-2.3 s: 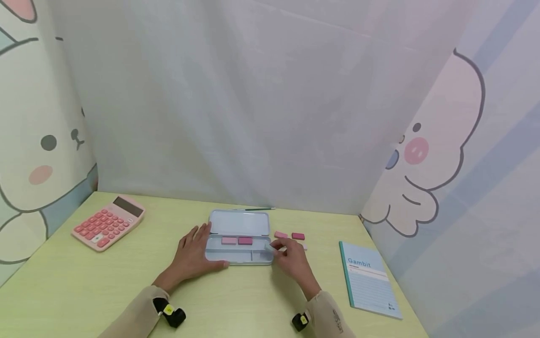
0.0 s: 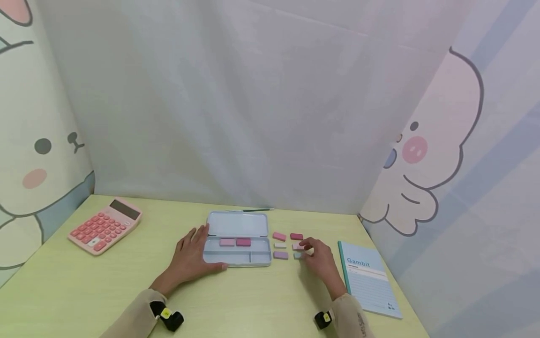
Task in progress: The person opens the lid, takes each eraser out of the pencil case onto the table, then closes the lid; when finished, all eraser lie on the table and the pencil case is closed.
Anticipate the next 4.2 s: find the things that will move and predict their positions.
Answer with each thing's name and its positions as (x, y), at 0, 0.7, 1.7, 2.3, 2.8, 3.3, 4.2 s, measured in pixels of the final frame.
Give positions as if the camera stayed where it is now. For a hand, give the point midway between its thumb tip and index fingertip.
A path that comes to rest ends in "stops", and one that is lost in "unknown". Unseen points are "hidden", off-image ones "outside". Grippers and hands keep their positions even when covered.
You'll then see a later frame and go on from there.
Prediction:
dark pink eraser: (243, 242) (243, 242) (243, 242) (244, 242) (244, 243) (247, 240) (273, 250)
right hand: (302, 253) (269, 239) (250, 242) (250, 243) (247, 247) (250, 246) (277, 256)

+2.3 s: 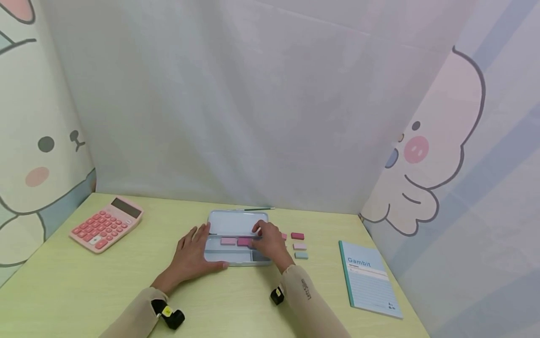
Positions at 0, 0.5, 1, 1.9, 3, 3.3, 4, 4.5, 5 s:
dark pink eraser: (245, 241) (245, 242) (248, 239) (274, 250) (282, 266) stops
right hand: (250, 242) (248, 246) (251, 245) (278, 255) (289, 263) (287, 265) (286, 270) (283, 267) (263, 254)

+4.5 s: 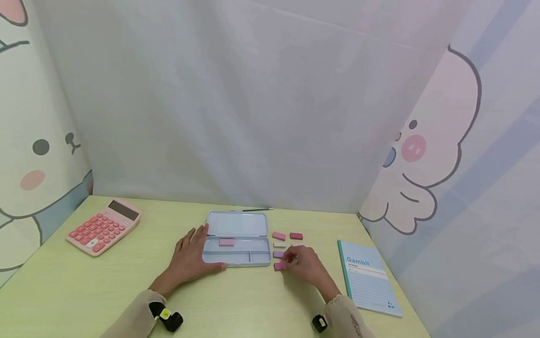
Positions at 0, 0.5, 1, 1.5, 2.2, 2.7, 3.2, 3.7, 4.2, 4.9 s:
light pink eraser: (226, 242) (226, 242) (226, 242) (226, 242) (226, 242) (225, 244) (225, 244) (230, 243) (245, 247) (270, 253)
right hand: (282, 267) (261, 255) (239, 246) (231, 243) (226, 241) (226, 246) (225, 247) (230, 246) (245, 251) (271, 257)

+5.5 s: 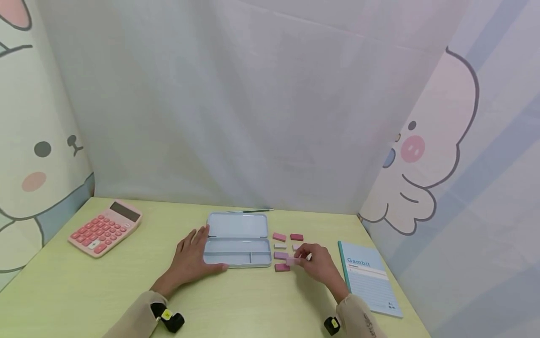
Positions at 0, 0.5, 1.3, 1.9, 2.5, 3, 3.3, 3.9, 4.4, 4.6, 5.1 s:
right hand: (296, 263) (306, 270) (304, 261) (295, 246) (280, 233) (270, 222) (266, 220) (265, 217) (261, 219) (262, 218) (266, 214)

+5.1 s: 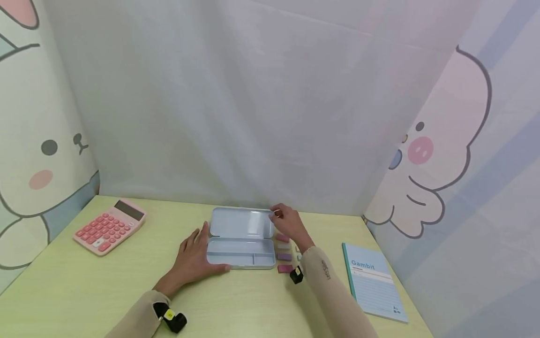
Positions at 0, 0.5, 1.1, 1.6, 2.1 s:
light blue pencil case: (241, 239) (241, 245) (241, 251) stops
right hand: (270, 215) (274, 224) (272, 244) (270, 253) (270, 258)

